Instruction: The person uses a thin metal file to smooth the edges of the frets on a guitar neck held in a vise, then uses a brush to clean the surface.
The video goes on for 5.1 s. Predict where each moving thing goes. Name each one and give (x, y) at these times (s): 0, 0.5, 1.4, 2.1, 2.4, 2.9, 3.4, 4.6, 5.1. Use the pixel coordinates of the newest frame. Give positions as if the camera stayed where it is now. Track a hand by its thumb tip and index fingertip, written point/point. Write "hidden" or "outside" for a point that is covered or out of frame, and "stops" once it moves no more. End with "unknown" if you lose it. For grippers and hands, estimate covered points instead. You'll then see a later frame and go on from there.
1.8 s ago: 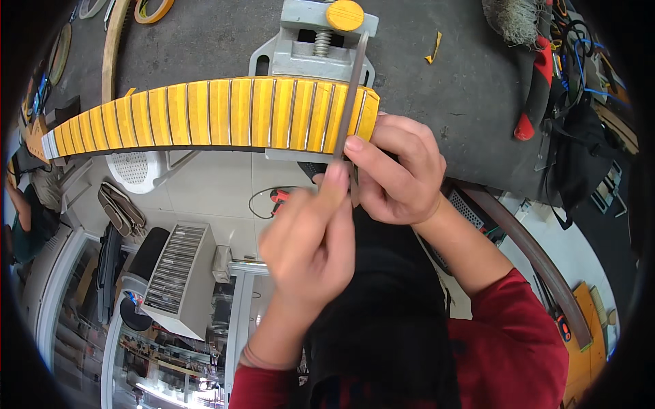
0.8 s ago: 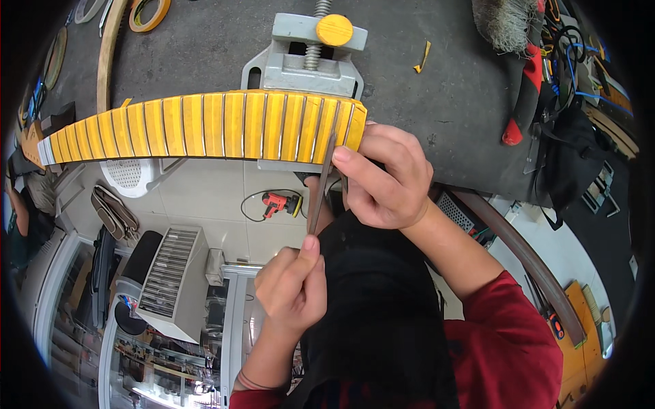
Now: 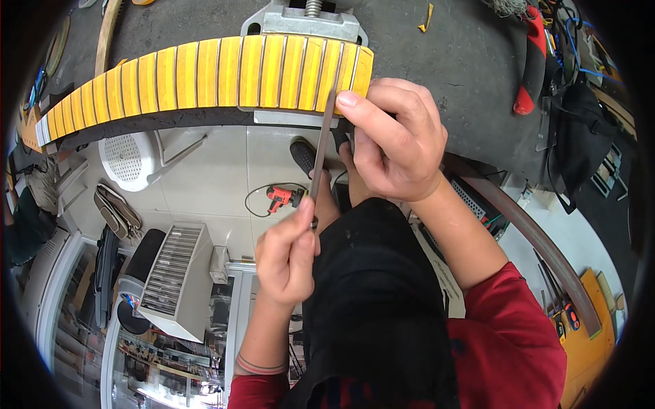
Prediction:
thin metal file: (320, 155) (319, 151) (334, 66) (330, 113) (319, 173) (333, 91) (337, 69) (269, 266) (236, 316)
brush with red and black handle: (535, 31) (535, 31) (535, 31) (535, 31) (535, 31) (535, 31) (535, 31) (535, 31) (496, 4)
left hand: (307, 234)/(303, 199) (317, 209)/(316, 184) (328, 177)/(326, 139) (326, 194)/(325, 160) (318, 223)/(319, 197) (324, 187)/(325, 153) (332, 176)/(331, 135) (296, 302)/(276, 284) (279, 337)/(252, 322)
right hand: (363, 129)/(334, 100) (361, 129)/(333, 102) (357, 126)/(332, 99) (354, 132)/(331, 102) (354, 132)/(333, 104) (357, 132)/(332, 103) (359, 134)/(334, 102) (503, 51)/outside (491, 37)/(505, 7)

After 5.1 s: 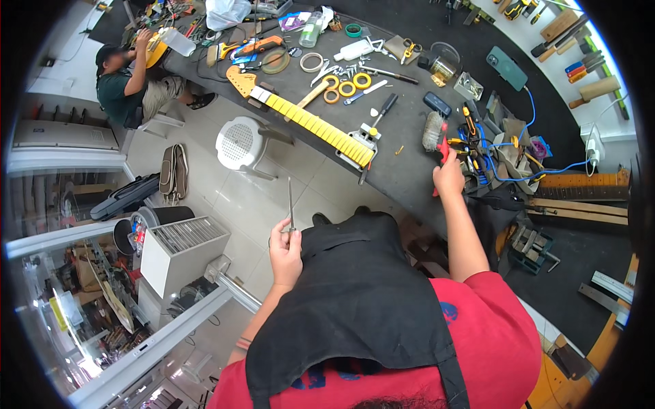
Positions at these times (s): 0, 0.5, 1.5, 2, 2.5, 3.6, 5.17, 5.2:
thin metal file: (291, 209) (318, 192) (235, 183) (232, 172) (234, 179) (223, 160) (313, 152) (310, 154)
brush with red and black handle: (442, 148) (392, 171) (256, 166) (271, 159) (364, 175) (269, 104) (424, 150) (426, 149)
left hand: (297, 231)/(291, 220) (315, 215)/(311, 202) (226, 181)/(236, 176) (221, 173)/(232, 167) (225, 184)/(234, 181) (217, 166)/(222, 162) (312, 180)/(317, 170) (307, 177)/(312, 169)
right hand: (439, 166)/(451, 151) (395, 185)/(395, 161) (260, 190)/(261, 159) (270, 178)/(282, 149) (355, 184)/(374, 163) (267, 115)/(267, 94) (411, 158)/(425, 141) (415, 156)/(428, 137)

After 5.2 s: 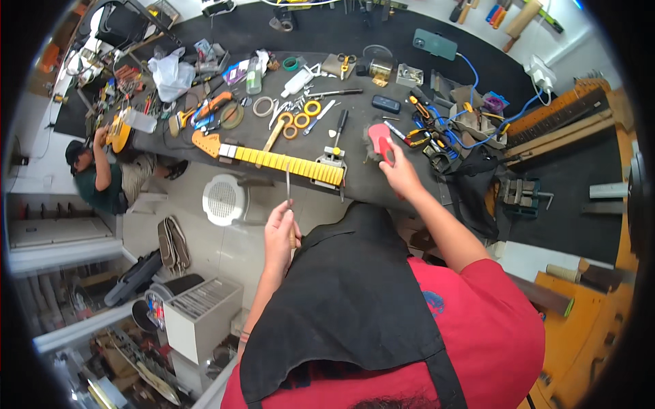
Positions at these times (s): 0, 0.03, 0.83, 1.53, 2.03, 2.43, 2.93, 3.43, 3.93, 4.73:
thin metal file: (289, 190) (286, 193) (318, 203) (337, 190) (343, 178) (343, 183) (344, 176) (343, 191) (337, 208) (335, 211)
left hand: (295, 215)/(297, 205) (290, 214)/(292, 205) (318, 223)/(316, 213) (330, 209)/(330, 197) (335, 207)/(336, 194) (335, 215)/(336, 204) (336, 208)/(337, 196) (334, 215)/(335, 203) (332, 225)/(333, 211) (333, 227)/(333, 212)
right hand: (377, 163)/(384, 142) (380, 160)/(386, 138) (338, 184)/(342, 189) (343, 189)/(349, 190) stops

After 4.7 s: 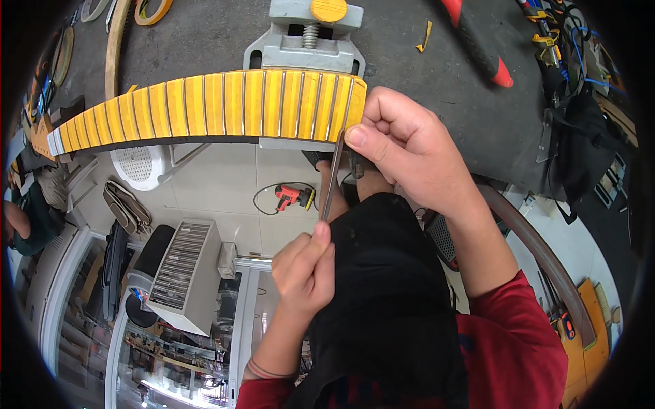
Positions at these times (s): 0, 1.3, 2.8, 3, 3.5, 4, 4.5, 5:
thin metal file: (331, 186) (345, 128) (333, 186) (351, 91) (337, 169) (342, 140) (353, 76) (342, 133)
left hand: (330, 228)/(328, 204) (334, 198)/(336, 170) (325, 228)/(327, 211) (340, 181)/(341, 153) (326, 223)/(325, 207) (331, 213)/(327, 191) (339, 180)/(339, 148) (330, 211)/(330, 185)

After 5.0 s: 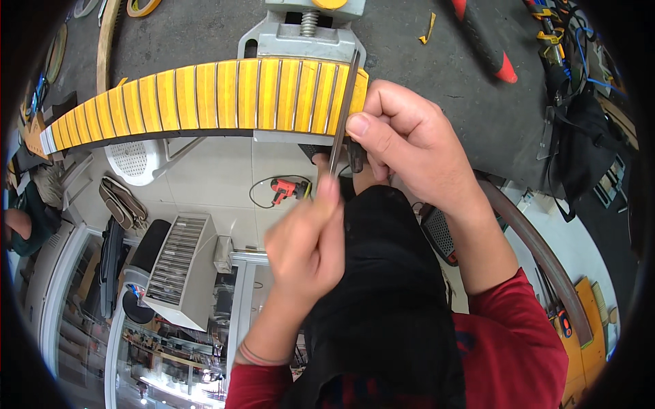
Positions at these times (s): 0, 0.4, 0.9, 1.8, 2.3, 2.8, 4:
thin metal file: (342, 125) (344, 127) (335, 162) (353, 64) (347, 111) (333, 171) (333, 164)
left hand: (329, 206)/(329, 179) (332, 203)/(332, 178) (329, 218)/(329, 195) (343, 177)/(339, 139) (329, 204)/(330, 177) (329, 214)/(329, 194) (324, 227)/(331, 201)
right hand: (347, 118)/(367, 139) (350, 115)/(369, 140) (350, 120)/(372, 142) (349, 115)/(368, 140) (353, 108)/(369, 137) (352, 107)/(366, 133) (358, 101)/(360, 127)

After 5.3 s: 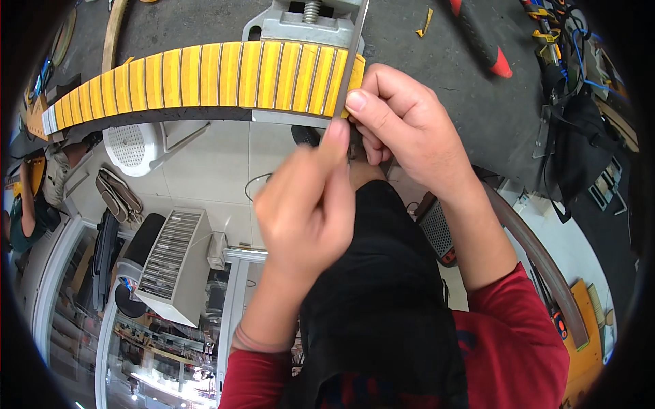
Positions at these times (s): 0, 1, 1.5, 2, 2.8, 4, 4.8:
thin metal file: (349, 70) (332, 149) (344, 76) (350, 80) (343, 111) (335, 140) (331, 160)
left hand: (329, 174)/(337, 140) (322, 209)/(328, 187) (328, 175)/(339, 140) (328, 173)/(337, 145) (322, 195)/(330, 175) (319, 202)/(324, 182) (317, 212)/(322, 192)

